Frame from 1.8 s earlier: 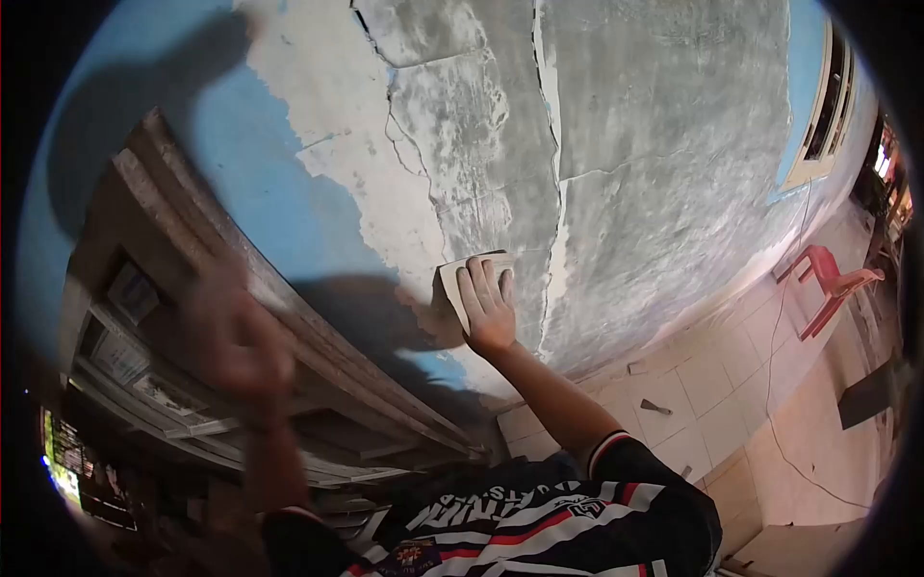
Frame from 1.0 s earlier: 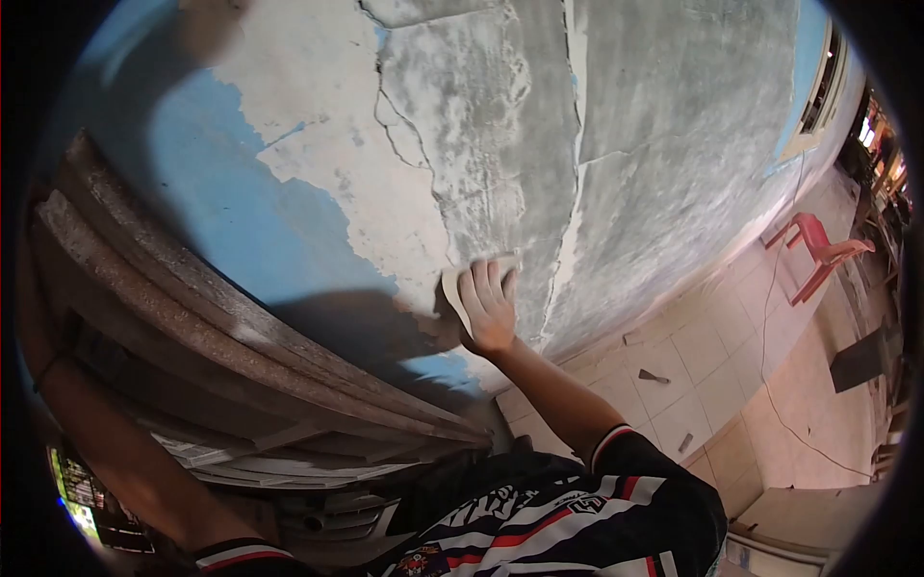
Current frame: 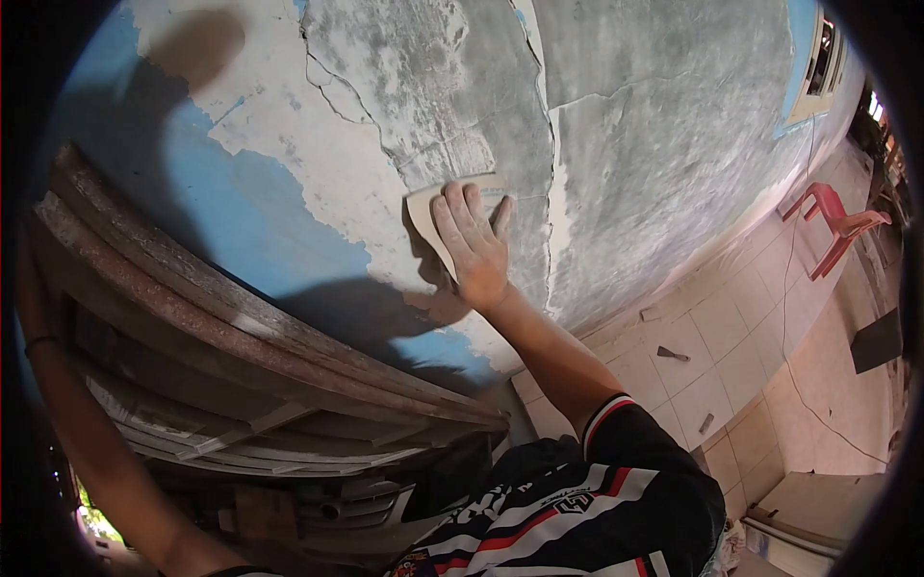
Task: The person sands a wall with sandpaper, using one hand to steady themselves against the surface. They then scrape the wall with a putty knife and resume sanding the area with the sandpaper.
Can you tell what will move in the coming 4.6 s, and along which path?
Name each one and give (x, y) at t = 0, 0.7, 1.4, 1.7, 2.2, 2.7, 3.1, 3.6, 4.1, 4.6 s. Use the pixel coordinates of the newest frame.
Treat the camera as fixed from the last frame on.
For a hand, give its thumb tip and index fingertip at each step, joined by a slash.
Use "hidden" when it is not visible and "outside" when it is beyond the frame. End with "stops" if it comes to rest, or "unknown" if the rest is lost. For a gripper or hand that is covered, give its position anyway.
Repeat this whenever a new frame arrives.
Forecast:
beige sandpaper sheet: (452, 218) (471, 274) (460, 242) (464, 241) (457, 201) (461, 231) (457, 221) (467, 248) (474, 273) (474, 272)
right hand: (436, 258)/(442, 210) (457, 300)/(460, 262) (448, 272)/(448, 226) (448, 273)/(452, 224) (444, 243)/(445, 192) (445, 259)/(448, 211) (444, 256)/(448, 211) (450, 268)/(456, 232) (467, 294)/(465, 261) (454, 293)/(461, 256)

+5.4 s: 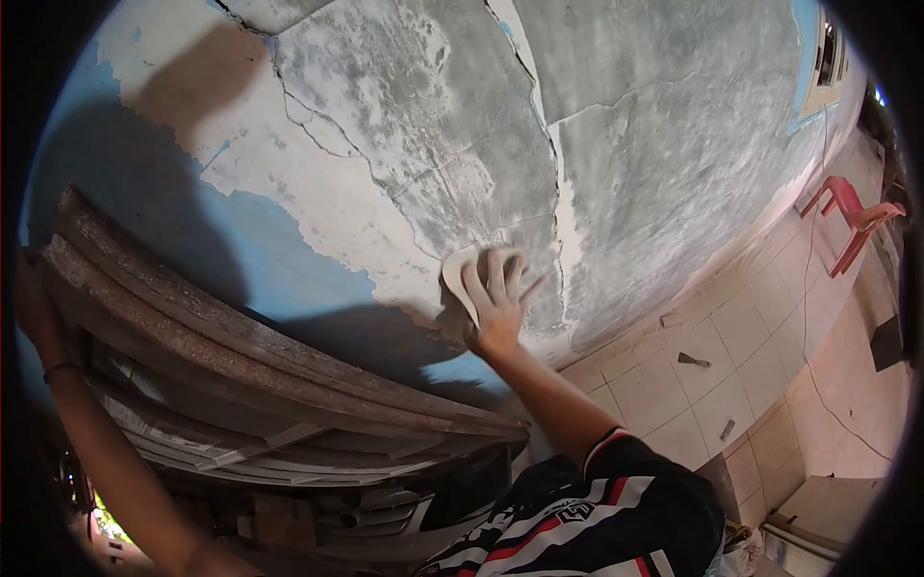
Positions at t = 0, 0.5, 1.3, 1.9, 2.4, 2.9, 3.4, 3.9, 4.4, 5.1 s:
beige sandpaper sheet: (479, 278) (487, 293) (474, 282) (479, 301) (473, 287) (466, 263) (457, 237) (462, 236) (471, 269) (458, 243)
right hand: (452, 304)/(461, 265) (476, 310)/(475, 277) (461, 308)/(459, 275) (466, 322)/(467, 289) (460, 314)/(460, 279) (456, 290)/(455, 250) (441, 269)/(440, 219) (448, 269)/(445, 222) (447, 297)/(449, 256) (436, 280)/(439, 231)

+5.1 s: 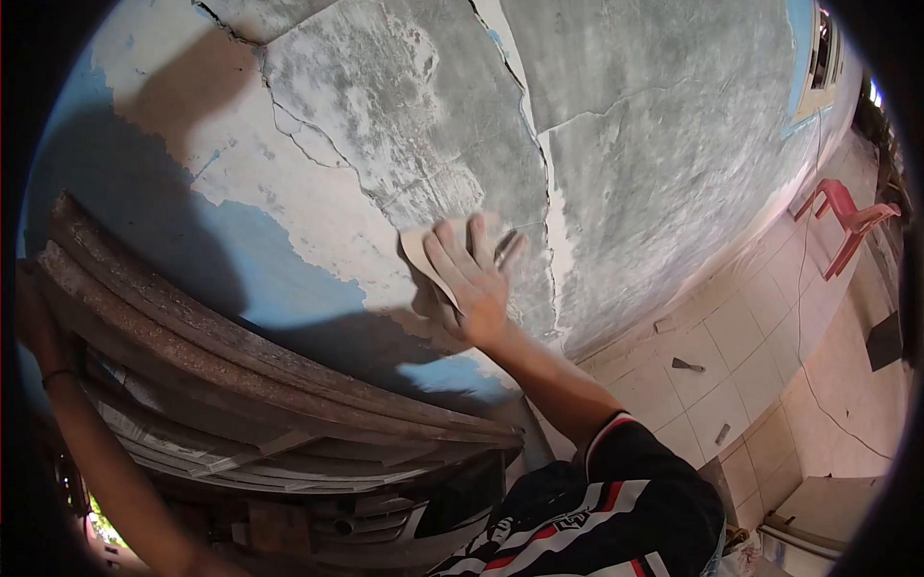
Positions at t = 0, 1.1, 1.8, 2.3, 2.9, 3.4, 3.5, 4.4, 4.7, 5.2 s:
beige sandpaper sheet: (448, 252) (471, 288) (454, 269) (469, 277) (453, 265) (460, 268) (470, 289) (464, 306) stops
right hand: (426, 289)/(429, 240) (446, 318)/(454, 275) (446, 302)/(438, 251) (463, 305)/(454, 266) (440, 298)/(438, 253) (453, 303)/(446, 256) (456, 318)/(454, 271) (459, 323)/(450, 291) (454, 327)/(449, 291) (463, 331)/(453, 291)

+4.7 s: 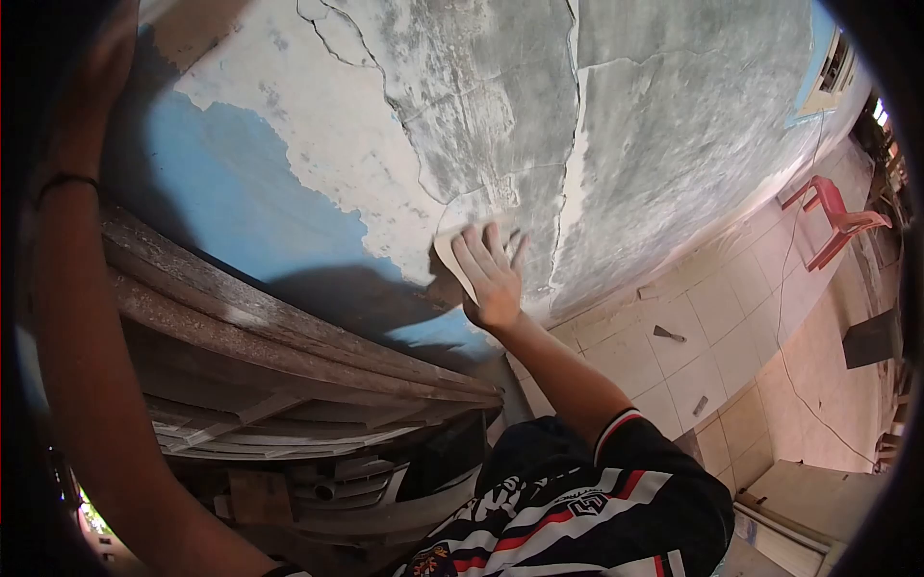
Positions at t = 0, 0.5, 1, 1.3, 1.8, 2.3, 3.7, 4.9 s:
beige sandpaper sheet: (471, 257) (473, 252) (470, 236) (470, 247) (467, 236) (465, 240) (468, 178) (469, 200)
right hand: (457, 274)/(454, 233) (467, 279)/(459, 234) (462, 270)/(453, 220) (450, 276)/(456, 231) (448, 266)/(458, 219) (443, 270)/(458, 220) (442, 238)/(466, 175) (453, 238)/(462, 184)

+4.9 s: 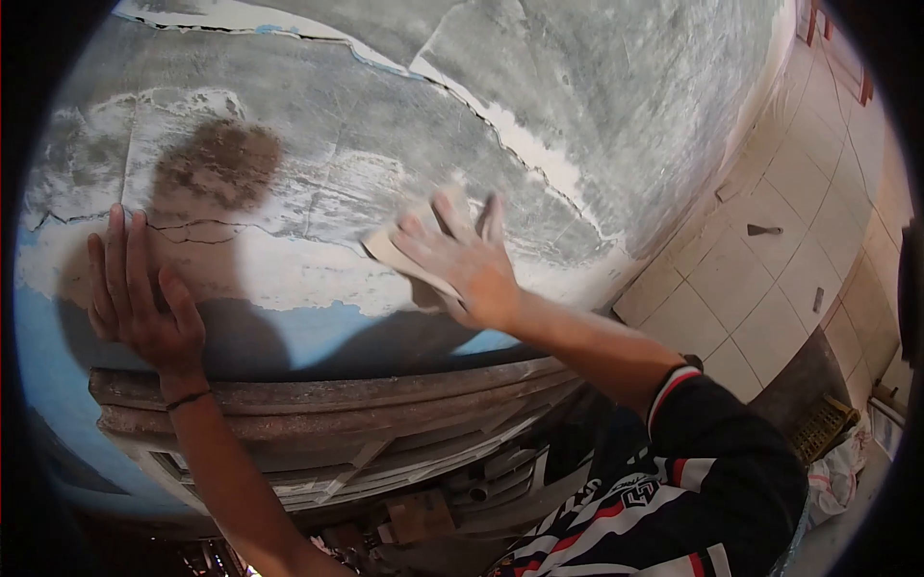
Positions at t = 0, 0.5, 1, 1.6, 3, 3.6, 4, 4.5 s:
beige sandpaper sheet: (419, 242) (463, 269) (435, 255) (455, 252) (452, 247) (485, 250) (473, 265) (447, 266)
left hand: (153, 266)/(138, 212) (153, 266)/(135, 213) (154, 265)/(139, 213) (150, 269)/(135, 213) (193, 269)/(157, 227) (362, 287)/(311, 290) (363, 287)/(319, 286) (366, 284)/(318, 285)
right hand: (428, 278)/(396, 239) (465, 293)/(431, 263) (437, 289)/(405, 251) (447, 283)/(432, 240) (472, 279)/(430, 237) (493, 273)/(458, 240) (476, 284)/(447, 255) (454, 290)/(424, 258)

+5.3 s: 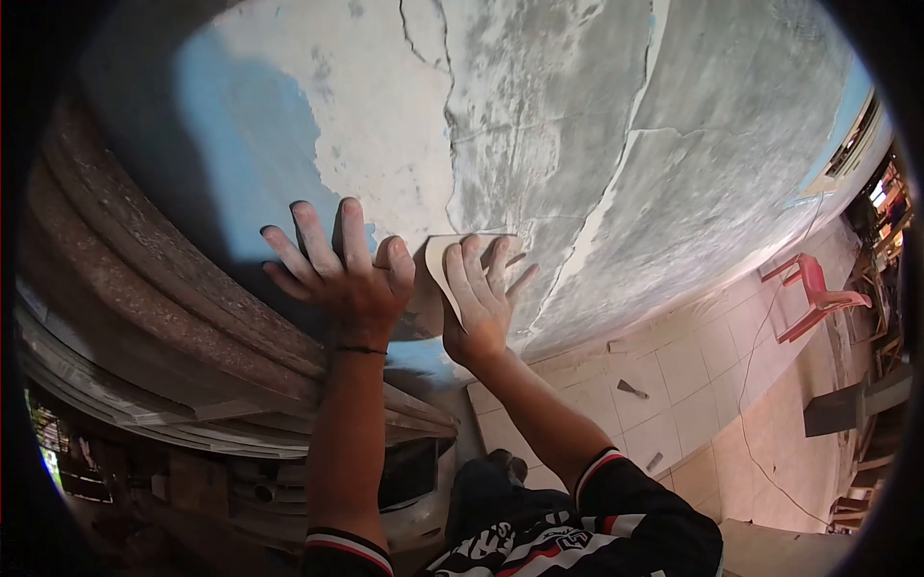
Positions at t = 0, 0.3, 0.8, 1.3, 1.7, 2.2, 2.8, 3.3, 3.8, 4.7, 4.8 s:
beige sandpaper sheet: (465, 267) (463, 282) (463, 273) (461, 295) (461, 293) (465, 296) (479, 258) (480, 270) (481, 264) (478, 283) (477, 285)
right hand: (447, 292)/(451, 246) (451, 305)/(450, 262) (444, 297)/(446, 253) (451, 313)/(448, 275) (442, 313)/(446, 272) (453, 317)/(451, 281) (449, 278)/(467, 235) (460, 293)/(464, 253) (468, 288)/(468, 247) (465, 299)/(461, 263) (462, 305)/(459, 270)

